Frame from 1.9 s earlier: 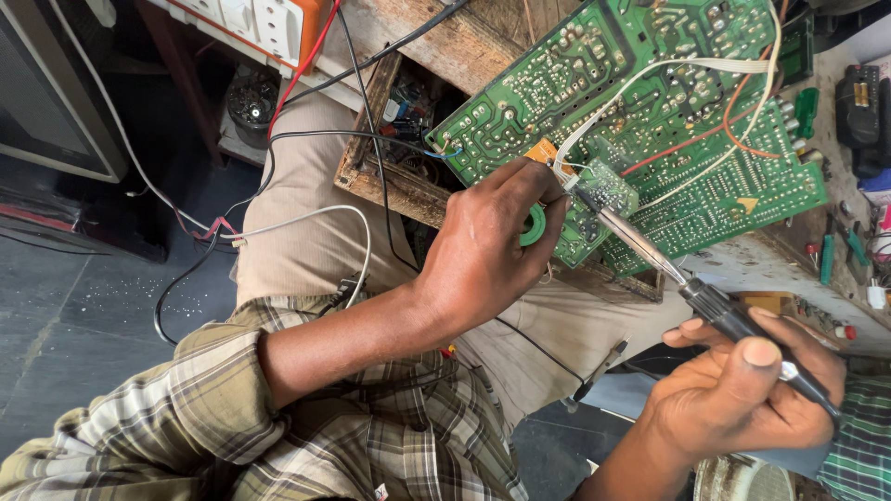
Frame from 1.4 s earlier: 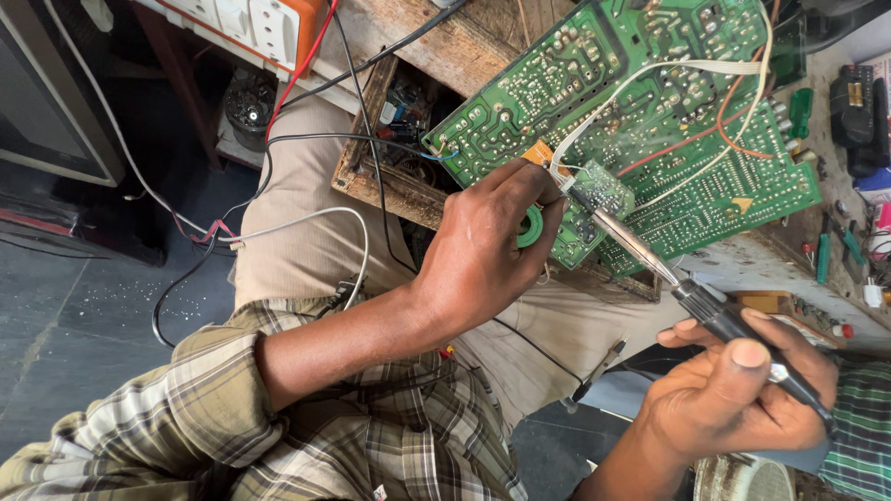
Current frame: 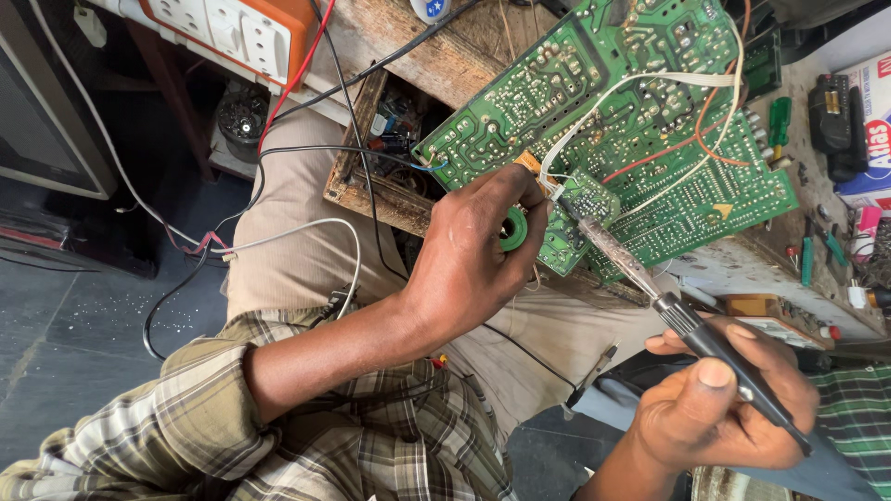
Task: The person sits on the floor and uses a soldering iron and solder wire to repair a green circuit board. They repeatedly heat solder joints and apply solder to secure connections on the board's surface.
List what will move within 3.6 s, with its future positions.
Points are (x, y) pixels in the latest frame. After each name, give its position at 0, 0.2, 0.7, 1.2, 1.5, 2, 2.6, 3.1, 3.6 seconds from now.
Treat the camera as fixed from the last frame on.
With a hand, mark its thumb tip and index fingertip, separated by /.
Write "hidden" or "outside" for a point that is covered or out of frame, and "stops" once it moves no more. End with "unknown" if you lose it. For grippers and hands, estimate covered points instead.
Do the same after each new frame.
black-handled soldering iron: (682, 320) (685, 321) (685, 318) (681, 318) (681, 319) (681, 321) (723, 355) (731, 385) (821, 430)
green solder wire spool: (511, 228) (511, 229) (520, 232) (523, 233) (520, 233) (512, 223) (503, 200) (523, 194) hidden
left hand: (539, 214)/(535, 198) (541, 214)/(535, 199) (542, 219)/(541, 206) (543, 217)/(543, 204) (546, 217)/(541, 207) (545, 208)/(533, 203) (541, 181)/(521, 195) (550, 182)/(536, 178) (486, 142)/(472, 123)
right hand: (725, 359)/(742, 334) (730, 361)/(748, 336) (746, 362)/(748, 345) (734, 357)/(736, 338) (732, 360)/(741, 341) (737, 364)/(738, 346) (786, 406)/(764, 382) (775, 451)/(747, 427) (826, 499)/(804, 472)

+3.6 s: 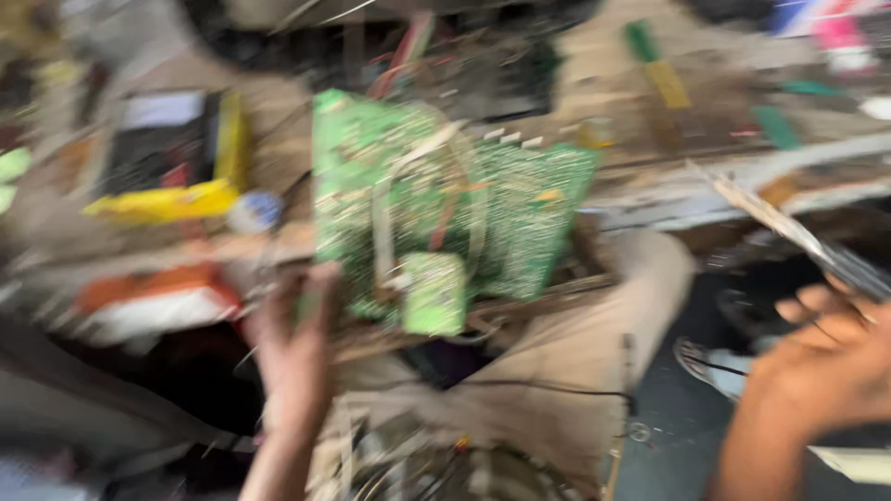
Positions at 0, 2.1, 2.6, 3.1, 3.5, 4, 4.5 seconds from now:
green solder wire spool: hidden (232, 239) (277, 181) (275, 193) stops
thin orange wire: (446, 149) (446, 149) (446, 149) (446, 149) (450, 161) (468, 202) (508, 207)
left hand: (319, 282)/(313, 272) (237, 253)/(218, 220) (285, 192)/(270, 179) (463, 234)/(460, 196) (480, 215)/(479, 210) (502, 233)/(502, 215) (528, 209)/(536, 193)

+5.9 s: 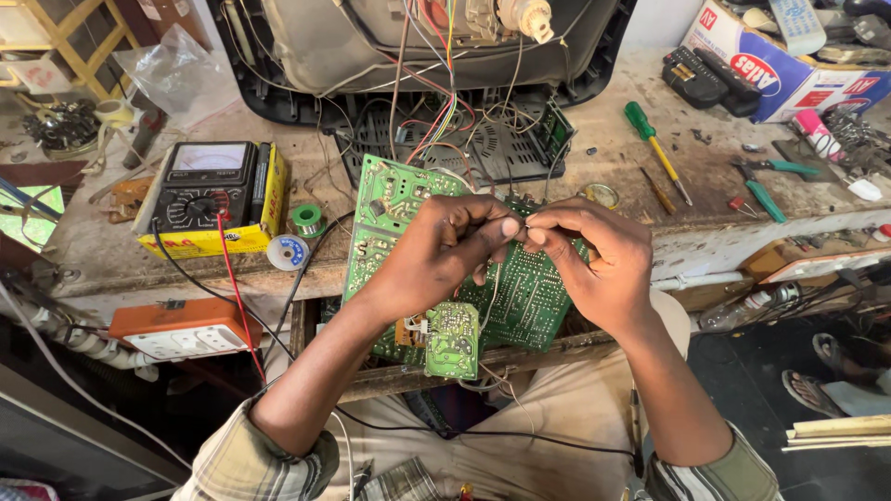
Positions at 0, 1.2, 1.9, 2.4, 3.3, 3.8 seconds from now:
large green circuit board: (466, 264) (526, 258) (548, 245) (552, 263) stops
thin orange wire: (515, 223) (536, 190) (594, 152) (642, 120) hidden hidden
orange utility knife: hidden hidden hidden hidden (677, 306) (626, 282)
left hand: (512, 226)/(516, 245) (520, 192)/(515, 190) (531, 195)/(521, 193) (632, 128)/(634, 118) (598, 244)/(595, 244) (576, 250)/(567, 248)
right hand: (534, 230)/(536, 218) (654, 297)/(646, 295) (556, 340)/(574, 355) (579, 359)/(563, 344) (674, 314)/(685, 305) (620, 285)/(634, 264)

